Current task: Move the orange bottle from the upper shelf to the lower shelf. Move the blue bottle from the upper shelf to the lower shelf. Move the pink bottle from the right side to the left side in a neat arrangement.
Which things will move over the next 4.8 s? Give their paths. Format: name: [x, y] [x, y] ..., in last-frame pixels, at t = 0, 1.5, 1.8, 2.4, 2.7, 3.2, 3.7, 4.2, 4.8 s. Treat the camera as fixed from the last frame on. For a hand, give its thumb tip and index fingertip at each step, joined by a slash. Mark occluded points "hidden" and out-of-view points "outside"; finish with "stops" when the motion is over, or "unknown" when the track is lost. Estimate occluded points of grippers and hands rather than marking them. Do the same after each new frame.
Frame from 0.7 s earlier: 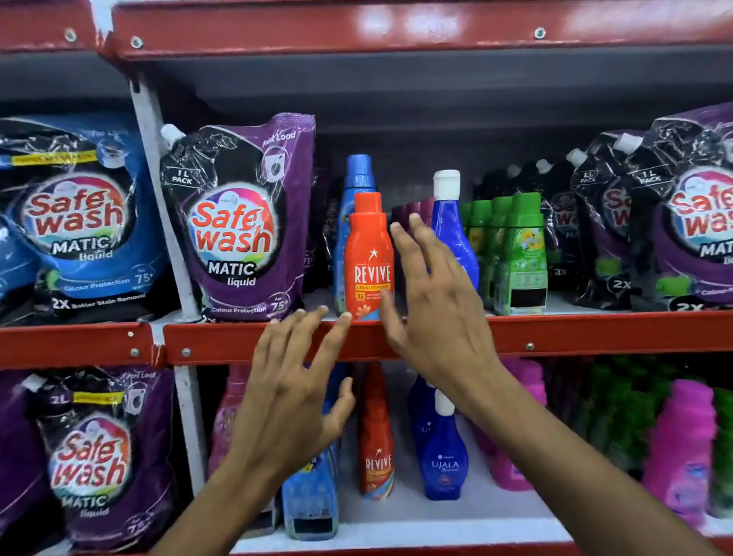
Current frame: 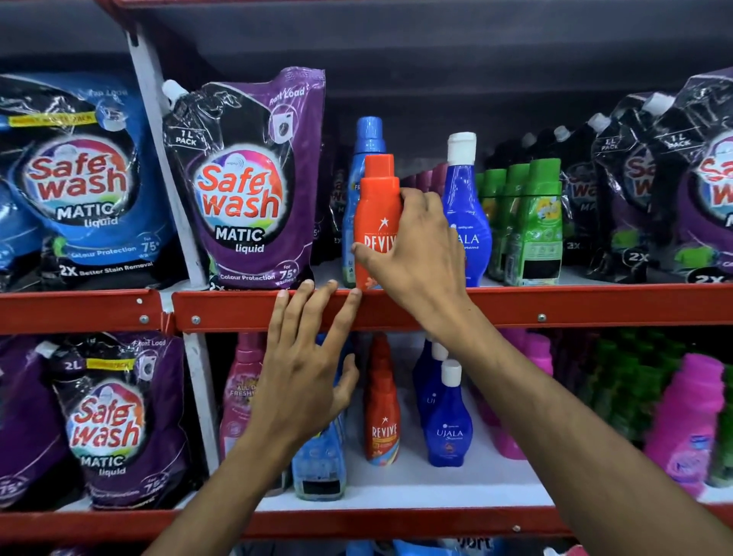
orange Revive bottle: [376, 225] [388, 444] stops
blue Ujala bottle with white cap: [464, 218] [464, 218] [464, 218] [464, 218] [457, 216] [540, 217] [484, 417] [459, 438] [459, 439]
left hand: [347, 356]/[349, 287] [344, 351]/[347, 284] [350, 350]/[345, 285] [405, 344]/[399, 279] [402, 343]/[401, 279] [401, 340]/[402, 278] [402, 342]/[399, 279] [400, 340]/[398, 279] [532, 533]/[534, 445]
right hand: [355, 242]/[398, 196] [367, 472]/[401, 420] [403, 403]/[437, 344] [419, 250]/[475, 173] [419, 253]/[475, 164] [474, 267]/[589, 178] [448, 449]/[502, 381] [431, 471]/[470, 414] [546, 464]/[581, 419]

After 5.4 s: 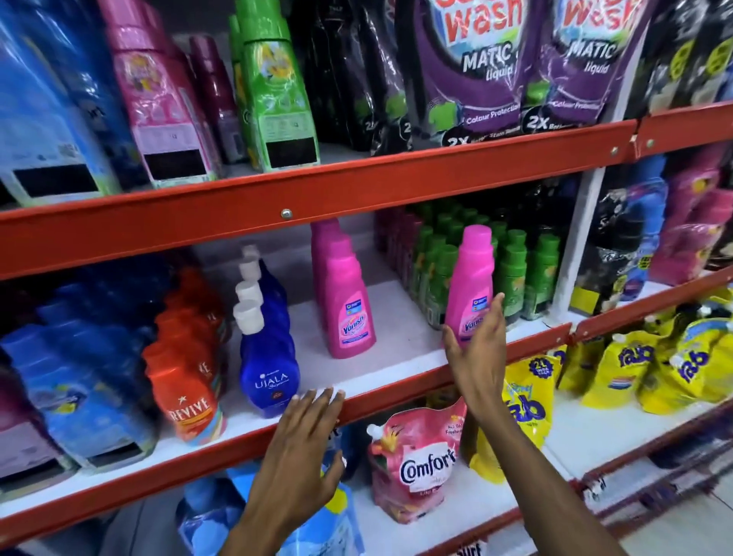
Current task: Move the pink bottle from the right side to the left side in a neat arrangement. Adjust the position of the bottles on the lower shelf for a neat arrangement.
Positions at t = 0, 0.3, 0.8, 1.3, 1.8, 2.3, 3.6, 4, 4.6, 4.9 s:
pink Vanish bottle: [471, 284] [454, 291] [357, 317] stops
left hand: [341, 472]/[341, 401] [337, 453]/[337, 393] [326, 450]/[327, 394] [293, 453]/[301, 417] [176, 447]/[168, 423] [187, 433]/[172, 408] [252, 408]/[241, 384] [247, 402]/[239, 385] [250, 404]/[245, 388] [245, 409]/[241, 398]
right hand: [445, 327]/[501, 297] [432, 331]/[481, 299] [335, 357]/[382, 323] [328, 360]/[388, 316] [218, 421]/[214, 384] [217, 428]/[200, 403] [295, 390]/[300, 357] [293, 386]/[288, 364] [295, 384]/[293, 361] [321, 386]/[314, 365]

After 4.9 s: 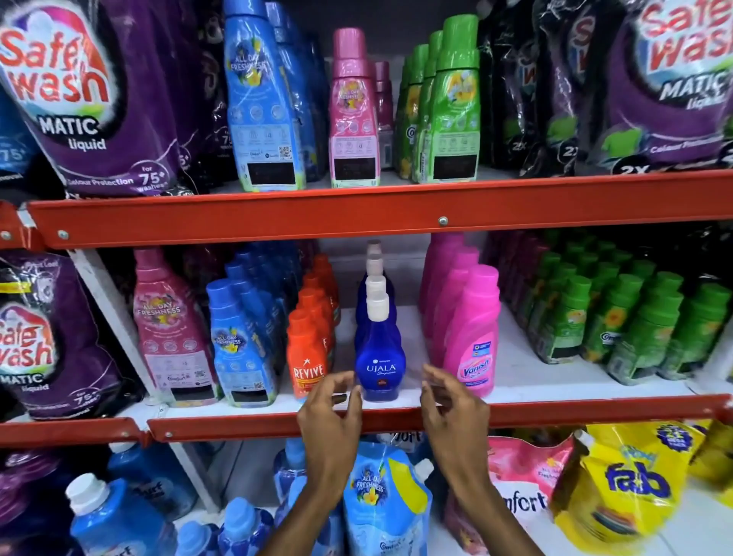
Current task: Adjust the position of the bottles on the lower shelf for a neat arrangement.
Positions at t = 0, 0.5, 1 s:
left hand: [356, 388]/[355, 377] [465, 383]/[449, 364] [454, 379]/[443, 359]
right hand: [426, 386]/[422, 364] [498, 384]/[492, 356] [487, 380]/[488, 357]

